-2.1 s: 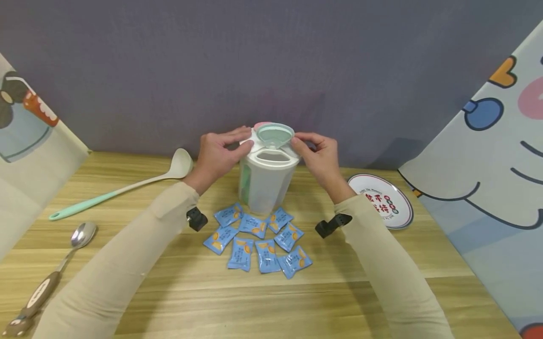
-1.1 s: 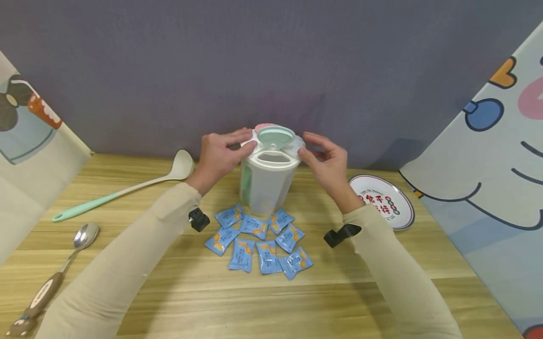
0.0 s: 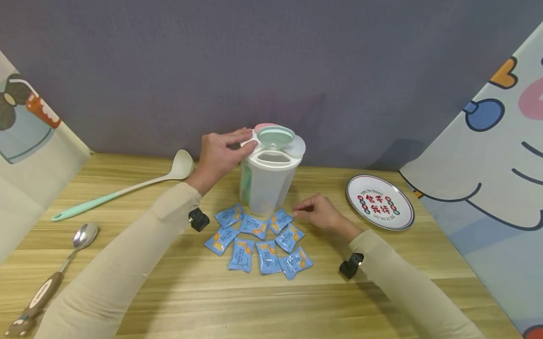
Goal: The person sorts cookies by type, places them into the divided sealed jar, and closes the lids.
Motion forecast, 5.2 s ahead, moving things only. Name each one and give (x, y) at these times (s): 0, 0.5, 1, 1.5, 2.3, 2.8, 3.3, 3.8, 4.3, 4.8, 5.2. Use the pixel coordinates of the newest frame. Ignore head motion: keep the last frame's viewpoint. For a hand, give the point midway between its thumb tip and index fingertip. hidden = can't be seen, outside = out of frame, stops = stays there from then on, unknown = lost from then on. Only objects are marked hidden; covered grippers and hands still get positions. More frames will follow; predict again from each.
blue cookie packet: (280, 221) (280, 221) (278, 221) (279, 221) (280, 219) (284, 216) (293, 212) (305, 201) (309, 183) (308, 160) (300, 143)
right hand: (297, 214) (293, 218) (291, 219) (291, 219) (290, 219) (295, 215) (306, 208) (320, 196) (326, 178) (327, 156) (320, 139)

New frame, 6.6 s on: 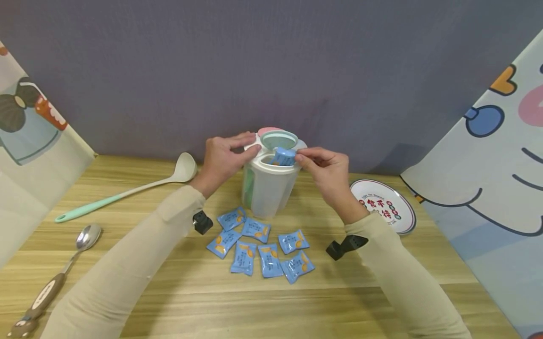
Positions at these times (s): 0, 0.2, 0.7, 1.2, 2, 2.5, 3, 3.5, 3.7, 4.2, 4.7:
blue cookie packet: (283, 156) (266, 205) stops
blue cookie packet: (294, 242) (294, 242) (294, 242) (294, 242) (294, 242) (293, 242) (293, 242) (293, 239) (294, 236) (296, 232) (300, 225)
right hand: (300, 154) (300, 154) (304, 161) (306, 191) (305, 229) (301, 234) (301, 236) (302, 236) (304, 234) (308, 229) (312, 218)

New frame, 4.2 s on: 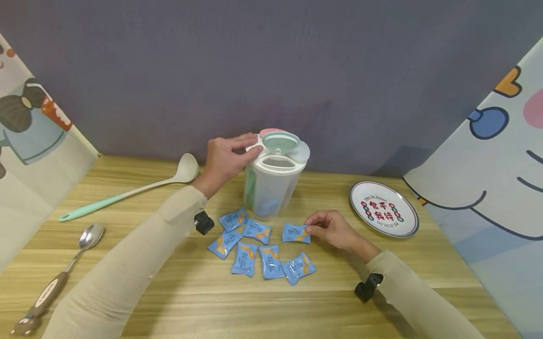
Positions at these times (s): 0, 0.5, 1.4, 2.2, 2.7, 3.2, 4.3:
blue cookie packet: (297, 234) (301, 226) (309, 200) (304, 157) (288, 156) (282, 159) (266, 207)
right hand: (309, 230) (314, 219) (326, 191) (323, 146) (306, 147) (297, 149) (305, 155)

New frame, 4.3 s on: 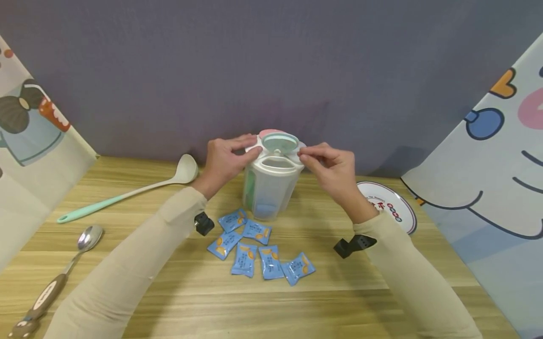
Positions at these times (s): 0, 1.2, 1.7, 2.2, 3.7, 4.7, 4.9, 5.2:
blue cookie packet: (298, 268) (298, 268) (298, 268) (297, 268) (309, 242) (313, 177) (310, 168) (308, 158)
right hand: (304, 155) (305, 227) (303, 251) (304, 258) (322, 238) (332, 169) (331, 158) (329, 148)

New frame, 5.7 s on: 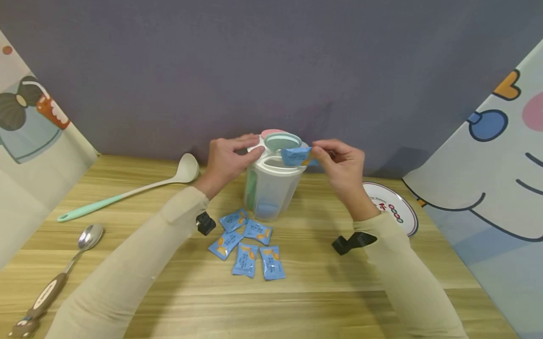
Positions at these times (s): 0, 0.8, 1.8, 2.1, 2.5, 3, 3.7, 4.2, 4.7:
blue cookie packet: (298, 156) (285, 158) (280, 161) (269, 202) stops
right hand: (316, 147) (300, 149) (294, 150) (297, 146) (299, 148) (293, 179) (285, 225) (281, 245) (280, 253)

